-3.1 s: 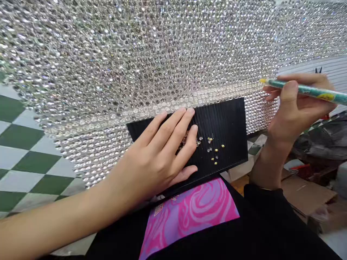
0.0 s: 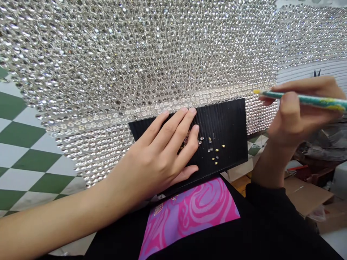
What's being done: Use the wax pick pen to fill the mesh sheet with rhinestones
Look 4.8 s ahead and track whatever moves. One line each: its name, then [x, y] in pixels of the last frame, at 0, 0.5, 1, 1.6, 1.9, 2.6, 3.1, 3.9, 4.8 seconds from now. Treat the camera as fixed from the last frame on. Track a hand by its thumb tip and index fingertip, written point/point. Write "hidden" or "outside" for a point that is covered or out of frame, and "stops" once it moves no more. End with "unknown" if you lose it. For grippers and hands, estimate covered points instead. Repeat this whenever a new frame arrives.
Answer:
green wax pick pen with yellow tip: [304, 100] [299, 92] [277, 164] [275, 167] [298, 116] [291, 104] [288, 107] [294, 97] [284, 118]
right hand: [281, 95]/[276, 91] [270, 84]/[265, 82] [233, 155]/[228, 153] [228, 155]/[222, 156] [279, 101]/[276, 98] [259, 96]/[254, 89] [257, 97]/[251, 94] [273, 90]/[267, 88] [255, 112]/[247, 113]

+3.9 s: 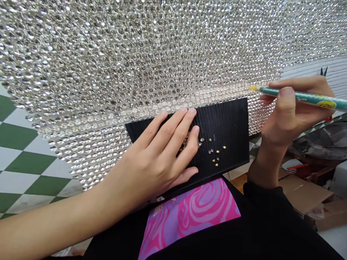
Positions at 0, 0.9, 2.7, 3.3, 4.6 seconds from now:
green wax pick pen with yellow tip: [301, 97] [290, 120] [280, 156] [277, 164] hidden
right hand: [279, 89]/[272, 87] [259, 113]/[250, 114] [233, 149]/[227, 144] [230, 151]/[224, 153] unknown

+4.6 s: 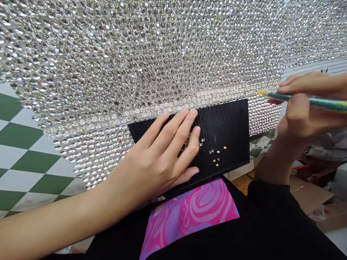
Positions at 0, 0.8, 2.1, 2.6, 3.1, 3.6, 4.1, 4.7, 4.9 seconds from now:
green wax pick pen with yellow tip: hidden [300, 88] [280, 148] [299, 83] [285, 106] [269, 133] [271, 126] [268, 135] [266, 138]

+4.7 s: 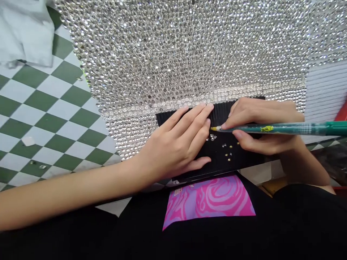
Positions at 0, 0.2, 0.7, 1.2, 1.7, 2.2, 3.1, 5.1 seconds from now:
green wax pick pen with yellow tip: [282, 129] [280, 131] [281, 132] [282, 130] [279, 130] [292, 105] [280, 128] [309, 74]
right hand: [229, 133]/[223, 134] [228, 133]/[221, 136] [227, 134]/[219, 136] [230, 136]/[222, 132] [227, 138]/[221, 133] [261, 109]/[257, 107] [235, 134]/[226, 134] [302, 72]/[292, 76]

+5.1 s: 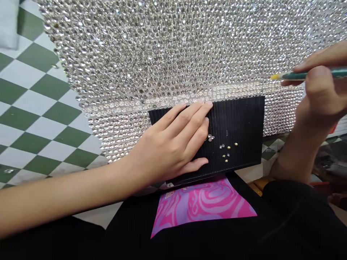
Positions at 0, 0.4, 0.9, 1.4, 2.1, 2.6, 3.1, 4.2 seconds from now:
green wax pick pen with yellow tip: [312, 74] [307, 76] [305, 76] [295, 108] [282, 141] [276, 147] hidden [277, 135]
right hand: [305, 72]/[294, 76] [290, 73]/[284, 76] [287, 74]/[279, 76] [271, 108]/[262, 107] [235, 142]/[229, 143] [228, 146]/[224, 143] unknown

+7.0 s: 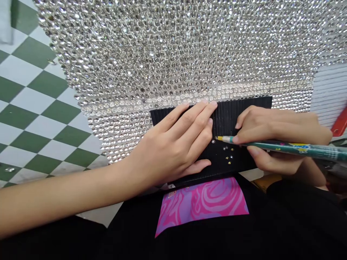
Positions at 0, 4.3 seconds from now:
green wax pick pen with yellow tip: [286, 147] [284, 164]
right hand: [243, 143]/[236, 149] [244, 154]/[238, 155]

